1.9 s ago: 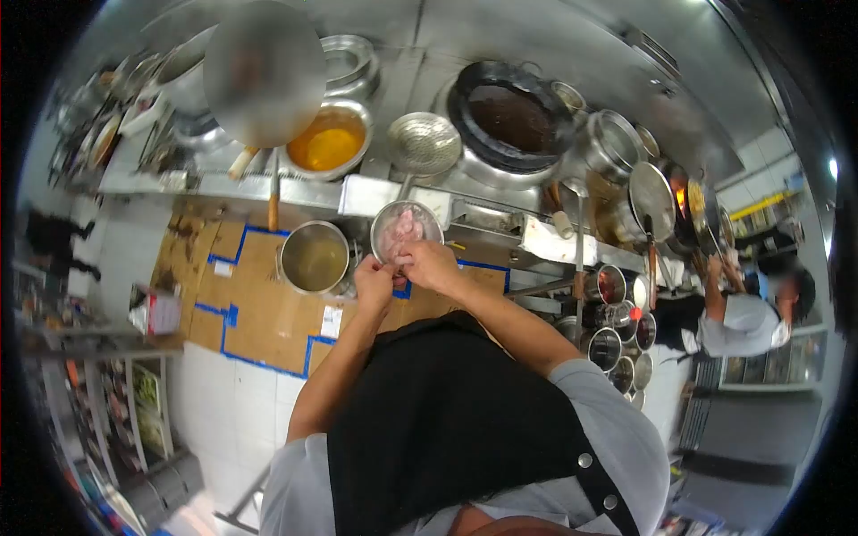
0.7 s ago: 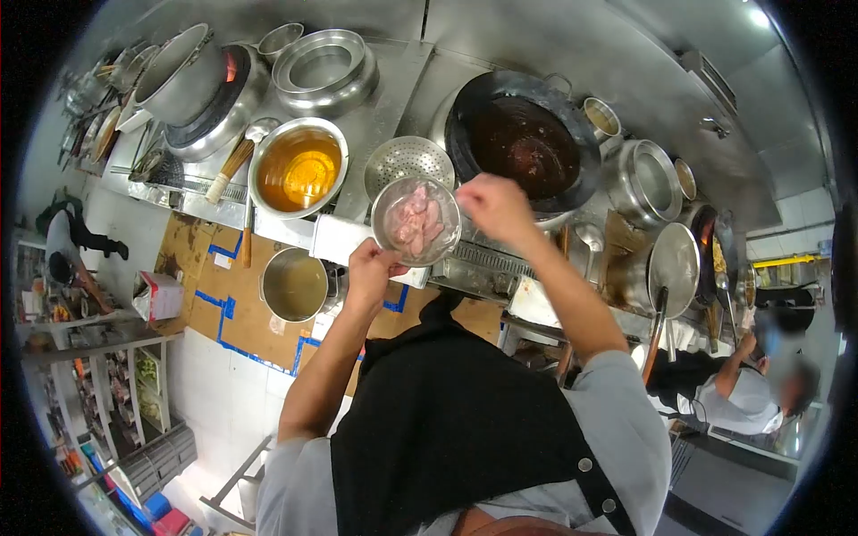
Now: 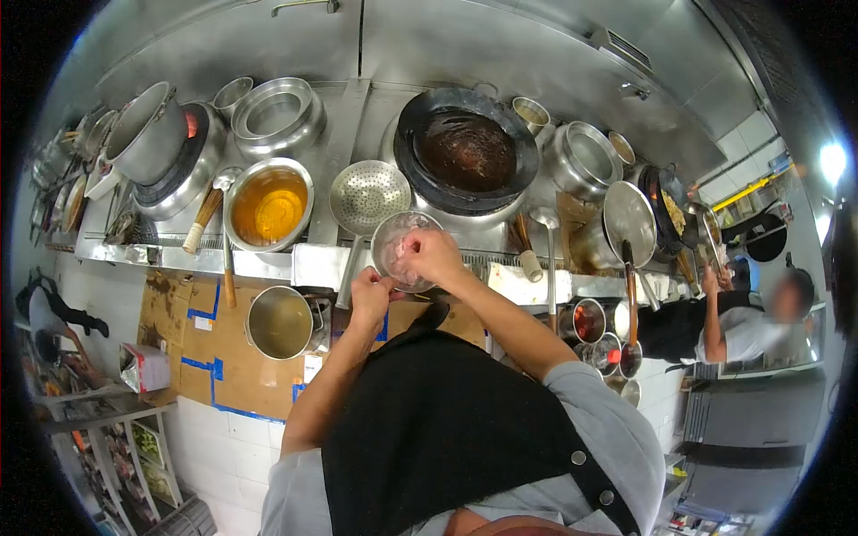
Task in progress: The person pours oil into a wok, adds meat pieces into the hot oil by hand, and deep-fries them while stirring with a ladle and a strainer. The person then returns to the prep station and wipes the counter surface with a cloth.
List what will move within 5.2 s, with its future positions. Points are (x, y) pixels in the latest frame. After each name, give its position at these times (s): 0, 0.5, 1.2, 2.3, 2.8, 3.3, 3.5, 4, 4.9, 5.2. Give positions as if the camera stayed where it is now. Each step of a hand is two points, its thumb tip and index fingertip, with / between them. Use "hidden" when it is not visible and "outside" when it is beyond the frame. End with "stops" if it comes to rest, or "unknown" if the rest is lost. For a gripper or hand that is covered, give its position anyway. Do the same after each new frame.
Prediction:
small steel bowl: (406, 249) (408, 194) (381, 221) (431, 221) (422, 196) (401, 212) (406, 217) (421, 237) (407, 207) (408, 219)
raw meat piece: (404, 248) (425, 173) (442, 150) (442, 150) (442, 150) hidden hidden hidden hidden hidden
raw meat piece: hidden hidden hidden (437, 222) (485, 141) (464, 143) hidden hidden hidden hidden
left hand: (393, 279)/(387, 280) (396, 221)/(395, 220) (374, 251)/(369, 251) (414, 246)/(406, 250) (405, 222)/(403, 222) (388, 240)/(386, 240) (391, 249)/(385, 254) (404, 262)/(396, 267) (392, 236)/(382, 244) (392, 247)/(385, 253)
right hand: (409, 250)/(410, 249) (439, 169)/(436, 166) (442, 123)/(436, 119) (449, 211)/(452, 207) (500, 133)/(498, 137) (471, 131)/(470, 128) (432, 224)/(426, 219) (448, 252)/(450, 249) (427, 235)/(427, 234) (425, 249)/(426, 245)

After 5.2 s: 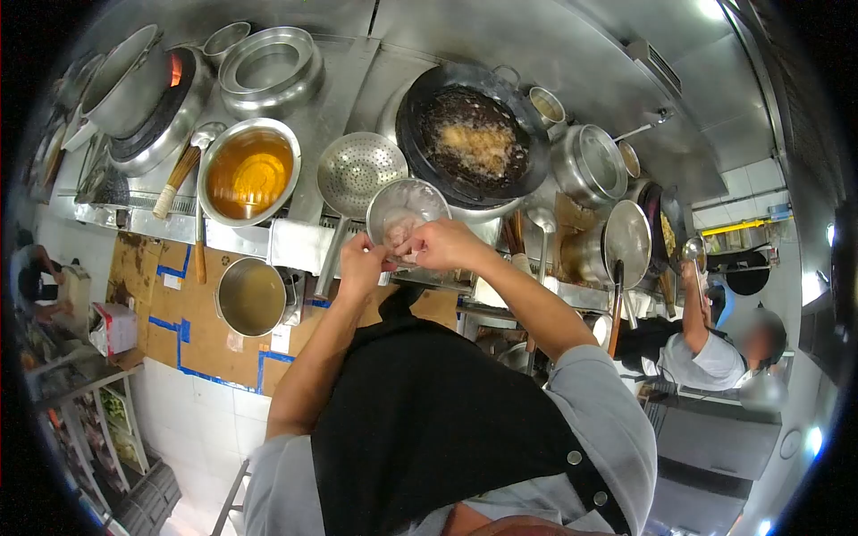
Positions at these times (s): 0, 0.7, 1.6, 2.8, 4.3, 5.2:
small steel bowl: (408, 217) (385, 201) (411, 217) (418, 258) outside hidden
raw meat piece: (405, 247) (480, 111) hidden hidden hidden hidden
left hand: (386, 247)/(377, 253) (372, 234)/(368, 231) (389, 245)/(384, 247) (394, 283)/(385, 287) outside (372, 412)/(372, 400)
right hand: (423, 256)/(423, 250) (488, 97)/(488, 98) (442, 212)/(438, 202) (417, 270)/(413, 263) (288, 376)/(271, 360) (617, 333)/(611, 321)

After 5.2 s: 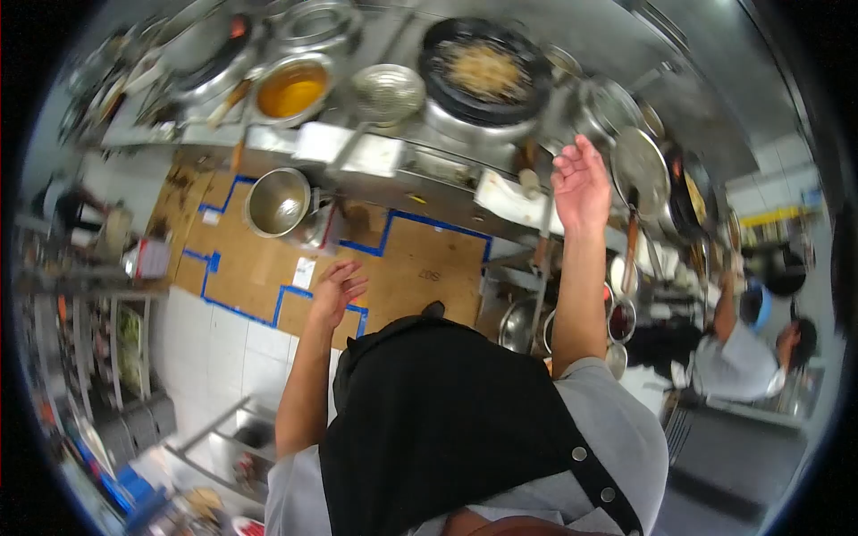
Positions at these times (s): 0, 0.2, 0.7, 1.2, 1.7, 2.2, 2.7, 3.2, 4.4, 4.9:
long steel ladle with wooden grip: (547, 217) (547, 217) (551, 184) (584, 112) (593, 118) (568, 106) (557, 146) (564, 190) (509, 87) (539, 100)
left hand: (349, 267)/(353, 261) (461, 245)/(464, 245) (560, 204)/(551, 201) (577, 110)/(573, 109) (603, 112)/(602, 115) (578, 100)/(575, 102) (563, 140)/(559, 148) (481, 113)/(486, 84) (336, 342)/(319, 336) (297, 289)/(284, 282)
right hand: (590, 150)/(580, 139) (651, 184)/(643, 175) (644, 177)/(635, 172) (581, 162)/(577, 162) (581, 136)/(575, 137) (577, 130)/(575, 128) (560, 134)/(552, 134) (548, 196)/(569, 189) (520, 112)/(528, 97) (526, 124)/(544, 113)

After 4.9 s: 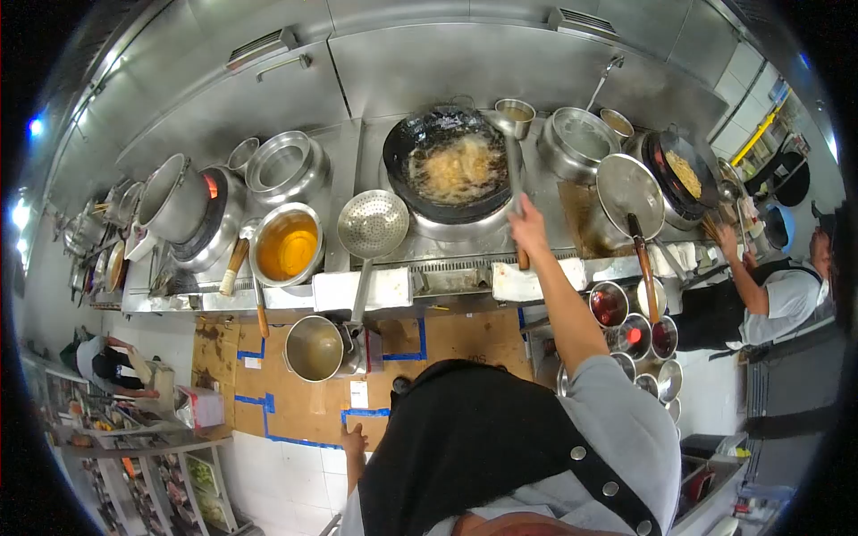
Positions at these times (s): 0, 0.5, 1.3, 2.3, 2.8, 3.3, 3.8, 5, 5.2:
long steel ladle with wooden grip: (513, 181) (550, 261) (565, 292) hidden hidden hidden hidden hidden hidden
left hand: (361, 426)/(347, 421) (320, 414)/(323, 415) (430, 434)/(434, 428) (496, 461)/(500, 455) outside outside outside outside outside
right hand: (512, 216)/(523, 195) (548, 282)/(559, 265) outside outside outside outside outside outside outside

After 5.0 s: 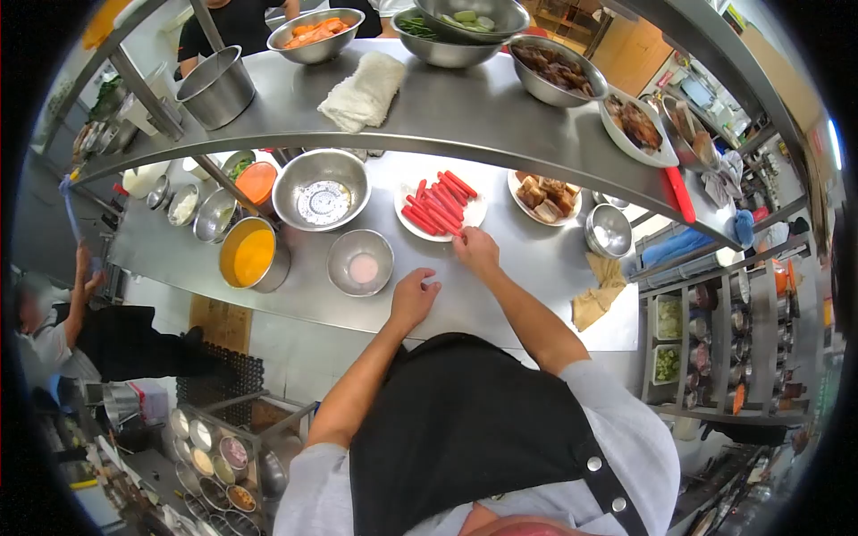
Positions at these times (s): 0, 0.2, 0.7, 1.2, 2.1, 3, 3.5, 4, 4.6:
tan wiping cloth: (598, 292) (598, 292) (598, 292) (598, 292) (598, 292) (598, 292) (521, 295) (483, 246) (514, 332)
left hand: (439, 284)/(430, 270) (448, 248)/(441, 239) (456, 213)/(458, 212) (468, 217)/(469, 217) (451, 216)/(451, 212) (413, 450)/(401, 448) (423, 464)/(412, 464) (462, 490)/(456, 490) outside
right hand: (457, 238)/(462, 236) (460, 240)/(464, 240) (514, 246)/(504, 220) (505, 216)/(487, 194) (458, 232)/(460, 226) (548, 280)/(551, 264) (504, 296)/(504, 291) (480, 247)/(479, 235) (407, 433)/(412, 422)

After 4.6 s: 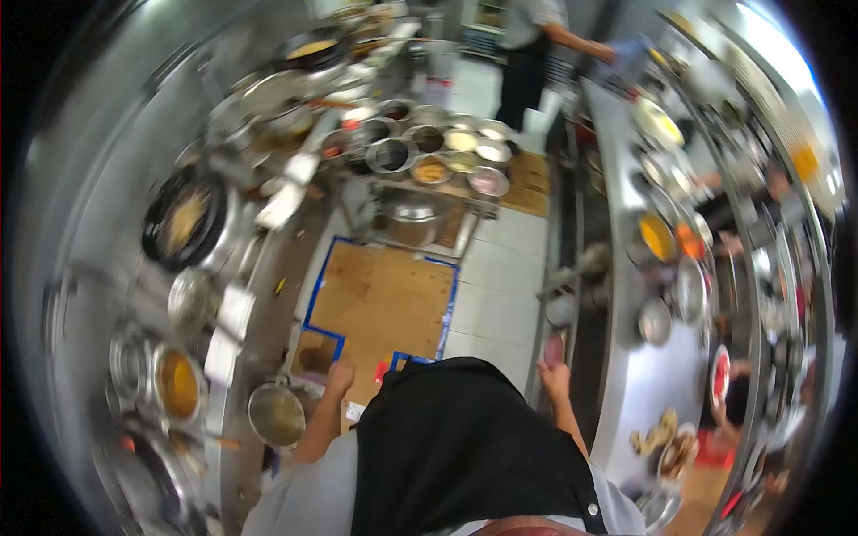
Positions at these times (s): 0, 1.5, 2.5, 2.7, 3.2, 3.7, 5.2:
long steel ladle with wooden grip: (288, 181) (193, 202) (186, 201) (190, 204) (197, 194) (199, 208) (186, 209)
left hand: (352, 367)/(351, 370) (310, 410)/(312, 410) (317, 376)/(320, 378) (307, 377)/(309, 380) (340, 408)/(344, 408) (326, 401)/(329, 401) (347, 410)/(351, 411)
right hand: (543, 363)/(548, 367) (218, 200)/(215, 194) (197, 199)/(200, 204) (201, 203)/(205, 208) (228, 191)/(225, 188) (226, 209)/(222, 202) (211, 205)/(208, 206)

